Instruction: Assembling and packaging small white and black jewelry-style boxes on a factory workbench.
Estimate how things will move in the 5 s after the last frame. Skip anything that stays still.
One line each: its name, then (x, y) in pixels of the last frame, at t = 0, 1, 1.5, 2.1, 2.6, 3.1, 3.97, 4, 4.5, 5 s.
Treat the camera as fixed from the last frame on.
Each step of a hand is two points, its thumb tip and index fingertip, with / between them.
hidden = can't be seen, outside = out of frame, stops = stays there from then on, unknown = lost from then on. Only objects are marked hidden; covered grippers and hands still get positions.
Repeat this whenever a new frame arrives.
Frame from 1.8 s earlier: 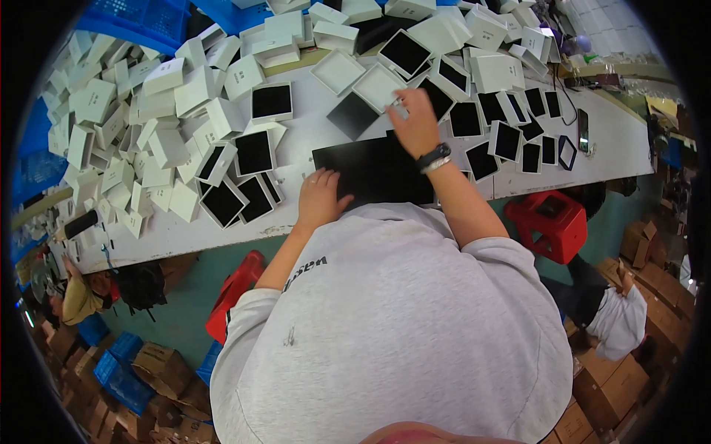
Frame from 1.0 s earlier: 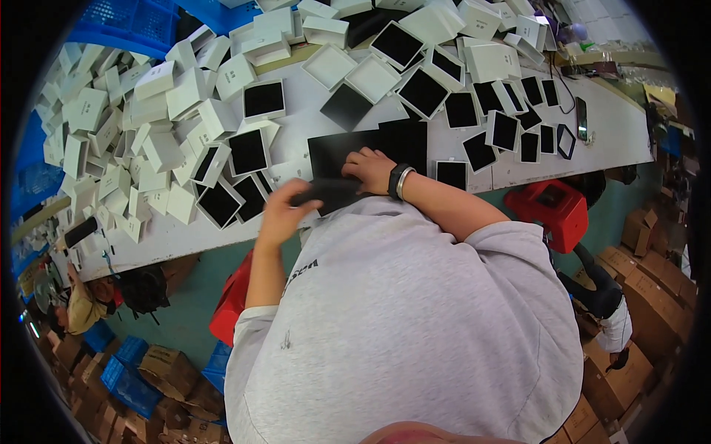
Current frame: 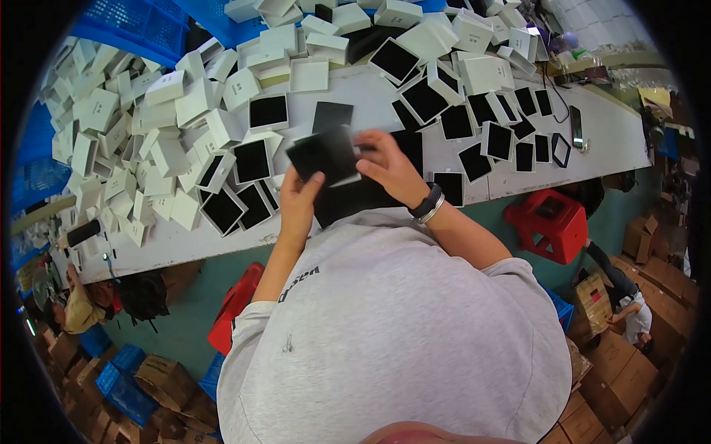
white box tray: (349, 155) (342, 172) (337, 166) (328, 173) (219, 189) (231, 184) (235, 177) stops
black foam pad: (322, 157) (342, 185) (336, 169) (328, 173) (220, 188) (231, 184) (235, 177) stops
white box tray: (309, 75) (309, 75) (309, 75) (309, 75) (309, 75) (309, 75) (300, 150) (300, 151) (334, 157) (338, 189)
black foam pad: (332, 118) (332, 118) (332, 118) (332, 118) (326, 122) (308, 121) (325, 135) (326, 136) (346, 153) (344, 188)
left hand: (317, 173)/(309, 151) (322, 170)/(315, 158) (333, 182)/(315, 140) (317, 188)/(304, 168) (199, 196)/(197, 192) (215, 183)/(196, 180) (283, 145)/(294, 139) (285, 149)/(292, 139) (306, 152)/(312, 135) (324, 172)/(322, 158)
right hand: (360, 161)/(364, 135) (351, 171)/(353, 152) (349, 181)/(353, 148) (334, 176)/(339, 165) (335, 130)/(342, 103) (310, 122)/(315, 113) (346, 197)/(348, 190) (348, 195)/(346, 188) (363, 190)/(342, 177) (357, 194)/(343, 162)

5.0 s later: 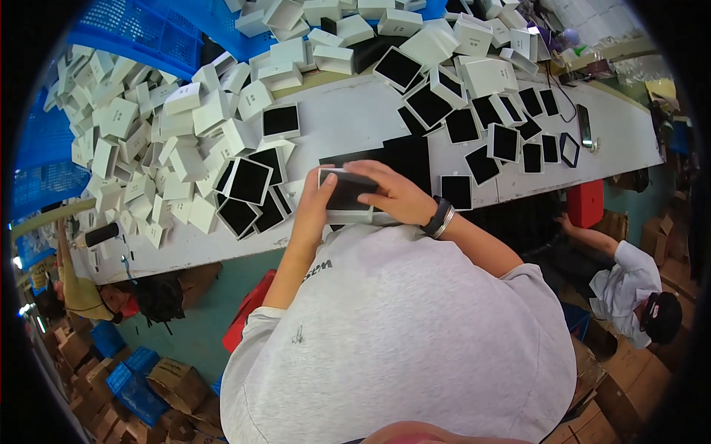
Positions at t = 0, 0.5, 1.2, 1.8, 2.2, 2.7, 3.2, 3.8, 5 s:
white box tray: (347, 193) (357, 187) (347, 191) (241, 149) (248, 139) stops
black foam pad: (349, 190) (359, 195) (348, 191) (241, 149) (248, 138) stops
white box tray: (332, 59) (332, 59) (332, 59) (332, 59) (326, 56) (330, 144) (319, 157) (348, 167) (351, 190)
black foam pad: hidden hidden hidden hidden hidden (302, 178) (326, 173) (347, 169) (354, 193)
left hand: (331, 176)/(331, 164) (344, 181)/(338, 172) (325, 181)/(329, 171) (217, 150)/(202, 137) (344, 215)/(333, 193) (291, 179)/(289, 167) (303, 172)/(281, 162) (352, 196)/(310, 151) (336, 182)/(323, 174)
right hand: (364, 197)/(350, 167) (363, 183)/(361, 159) (362, 190)/(363, 173) (390, 94)/(397, 76) (339, 70)/(339, 52) (345, 135)/(344, 123) (348, 168)/(341, 145) (358, 160)/(360, 147) (359, 173)/(359, 164)

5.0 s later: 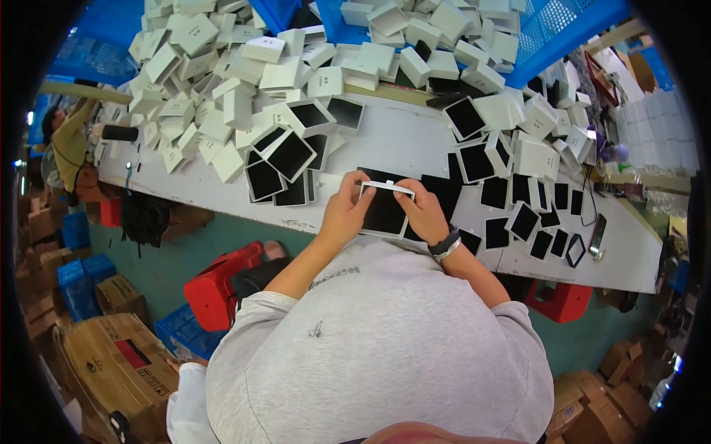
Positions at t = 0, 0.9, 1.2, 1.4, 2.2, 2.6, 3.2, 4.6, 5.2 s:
white box tray: (383, 205) (305, 120) stops
black foam pad: (383, 210) (305, 120) stops
white box tray: hidden (377, 61) (398, 116) (394, 208) (429, 173) (405, 184) (403, 200) (398, 197) (357, 153)
black foam pad: hidden hidden hidden (376, 188) (386, 160) (397, 187) (401, 200) (398, 195) (357, 153)
left hand: (372, 192)/(362, 180) (280, 178)/(272, 167) (368, 215)/(349, 195) (374, 211)/(360, 194) (381, 171)/(368, 153) (369, 197)/(389, 186) (373, 212)/(393, 193) (384, 214)/(376, 174) (368, 199)/(357, 170)
right hand: (396, 194)/(397, 186) (369, 85)/(379, 72) (411, 121)/(405, 127) (410, 202)/(404, 202) (445, 182)/(434, 189) (429, 186)/(416, 193) (418, 203)/(410, 194) (394, 212)/(401, 195) (411, 198)/(413, 176)

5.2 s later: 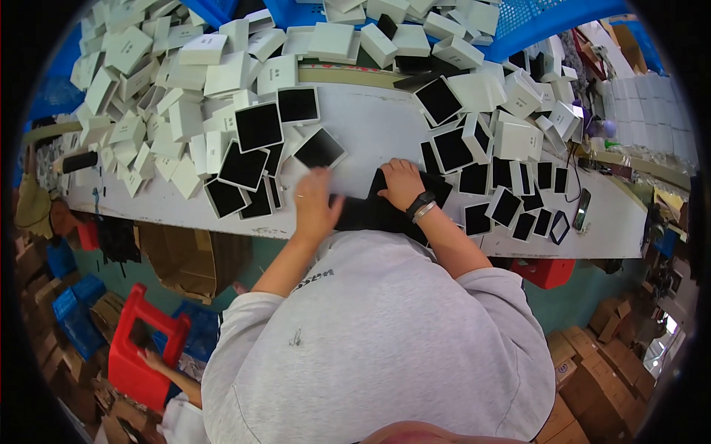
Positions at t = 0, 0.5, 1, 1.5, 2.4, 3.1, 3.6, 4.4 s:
white box tray: (379, 46) (377, 42) (345, 112) (345, 201) (368, 228) (352, 220) (325, 196) (296, 203)
black foam pad: hidden (345, 222) (312, 179) (338, 200) (368, 226) (353, 220) (325, 196) (296, 203)
white box tray: (331, 41) (331, 41) (331, 41) (331, 41) (331, 41) (331, 41) (331, 41) (387, 113)
left hand: (336, 198)/(321, 171) (342, 231)/(336, 221) (292, 188)/(299, 173) (325, 201)/(324, 185) (370, 241)/(342, 189) (333, 210)/(331, 199) (320, 218)/(299, 172) (374, 212)/(355, 193)
right hand: (383, 189)/(383, 166) (377, 59)/(389, 42) (374, 135)/(368, 125) (373, 224)/(373, 185) (382, 216)/(382, 200) (368, 233)/(367, 211) (363, 143)/(370, 129) (395, 115)/(390, 108)

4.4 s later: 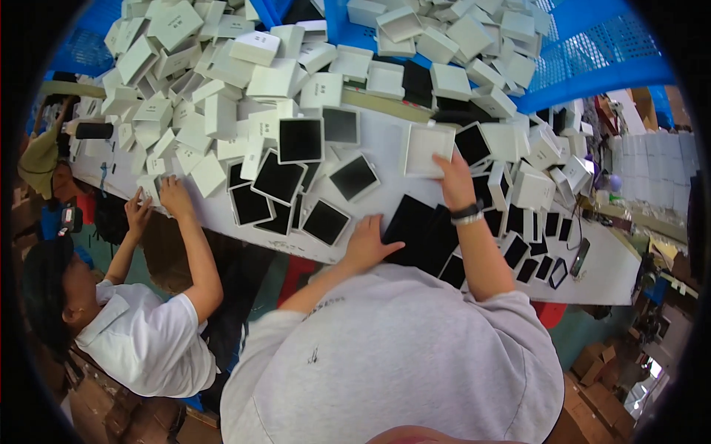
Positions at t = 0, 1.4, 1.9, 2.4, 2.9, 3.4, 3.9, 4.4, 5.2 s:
white box tray: (429, 151) (393, 257) (402, 253) (400, 238) (360, 219) (372, 208) stops
black foam pad: hidden (384, 258) (401, 263) (398, 242) (364, 219) (373, 209) stops
white box tray: (386, 79) (386, 79) (386, 79) (386, 79) (386, 79) (395, 91) (409, 123) (397, 140) (405, 233)
black foam pad: hidden hidden hidden hidden hidden hidden (392, 250) (352, 218) (397, 237)
left hand: (397, 243)/(381, 221) (375, 246)/(366, 225) (382, 247)/(393, 236) (387, 239)/(380, 214) (345, 232)/(333, 205) (396, 249)/(389, 220) (391, 263)/(386, 246) (341, 222)/(346, 207) (398, 250)/(374, 203)
right hand: (435, 154)/(431, 146) (402, 262)/(408, 228) (403, 246)/(400, 226) (406, 226)/(408, 217) (427, 167)/(431, 155) (395, 116)/(395, 104) (421, 218)/(423, 206) (406, 166)/(402, 161) (412, 240)/(421, 203)

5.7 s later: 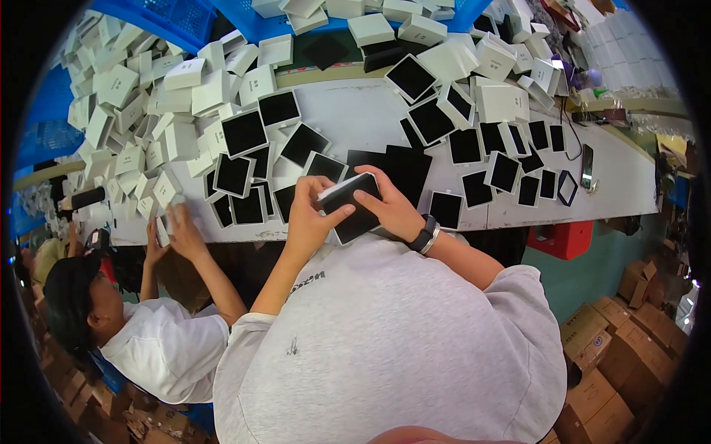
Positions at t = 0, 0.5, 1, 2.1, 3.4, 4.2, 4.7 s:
white box tray: (352, 205) (355, 206) (343, 203) (309, 199) stops
black foam pad: (353, 209) (355, 212) (344, 206) (306, 200) stops
white box tray: (371, 30) (371, 30) (371, 30) (364, 31) (390, 178) (357, 195) (359, 204)
black foam pad: hidden hidden hidden hidden (348, 185) (358, 199) (360, 205)
left hand: (348, 208)/(324, 189) (343, 203)/(339, 186) (320, 191)/(318, 176) (316, 208)/(296, 193) (337, 175)/(336, 161) (344, 188)/(336, 167) (357, 213)/(341, 179)
right hand: (358, 196)/(356, 170) (361, 196)/(359, 177) (352, 219)/(360, 165) (358, 50)/(370, 24) (400, 172)/(403, 162) (369, 193)/(371, 167) (368, 188)/(368, 177)

